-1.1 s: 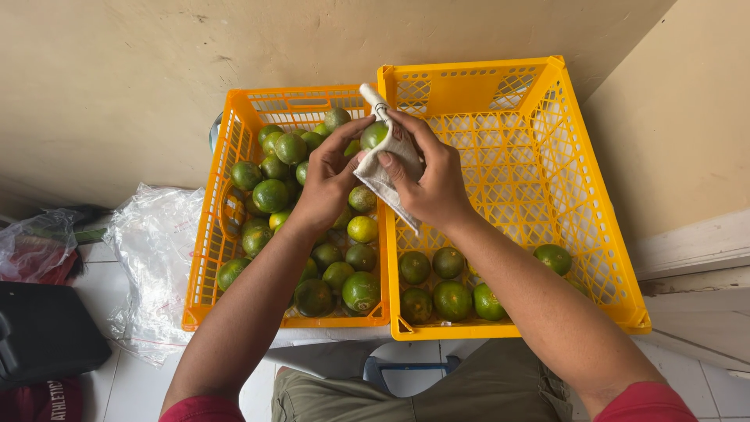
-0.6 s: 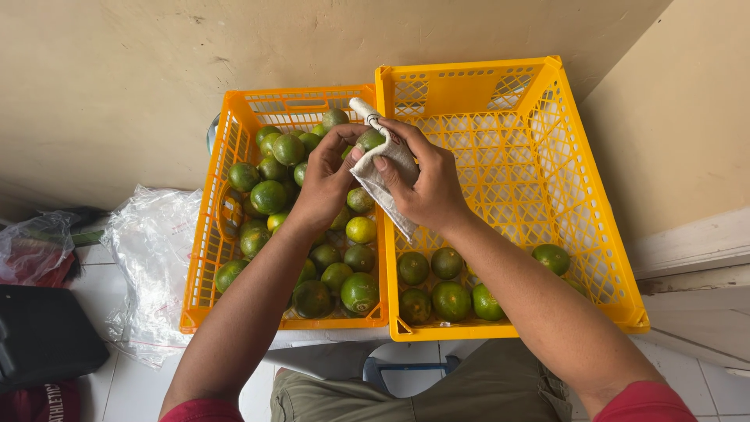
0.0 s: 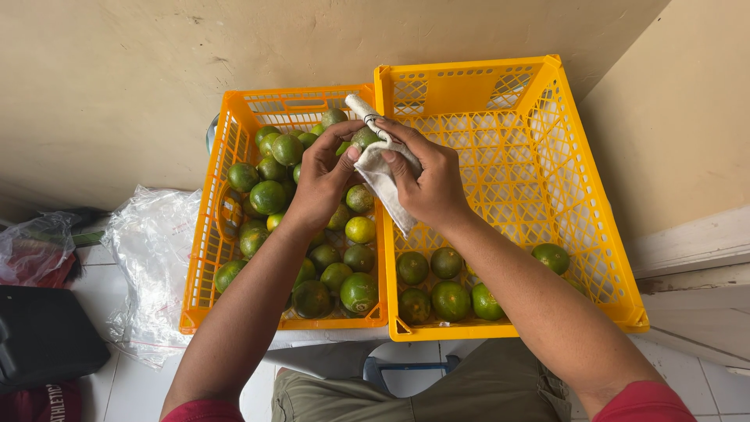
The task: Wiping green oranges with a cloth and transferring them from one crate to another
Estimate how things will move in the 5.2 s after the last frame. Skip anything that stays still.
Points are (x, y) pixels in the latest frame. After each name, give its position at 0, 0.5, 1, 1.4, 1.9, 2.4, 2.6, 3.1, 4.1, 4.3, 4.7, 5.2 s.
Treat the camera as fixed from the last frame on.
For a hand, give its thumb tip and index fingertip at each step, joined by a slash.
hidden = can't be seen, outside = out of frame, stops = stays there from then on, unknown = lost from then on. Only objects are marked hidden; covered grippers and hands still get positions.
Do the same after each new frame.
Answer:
right hand: (388, 146)/(377, 121) (385, 147)/(377, 120) (376, 157)/(375, 121) (380, 153)/(373, 122) (385, 148)/(375, 123) (385, 149)/(375, 123) (385, 149)/(375, 123) (375, 156)/(375, 122) (377, 154)/(372, 124) (387, 148)/(373, 123) (379, 154)/(368, 124) (390, 143)/(379, 122)

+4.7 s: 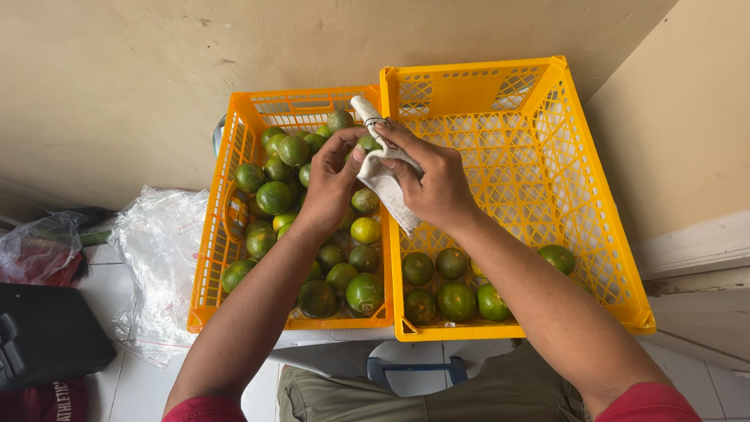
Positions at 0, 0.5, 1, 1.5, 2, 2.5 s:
right hand: (387, 155)/(377, 125) (399, 145)/(388, 124) (395, 146)/(383, 123) (379, 159)/(381, 121) stops

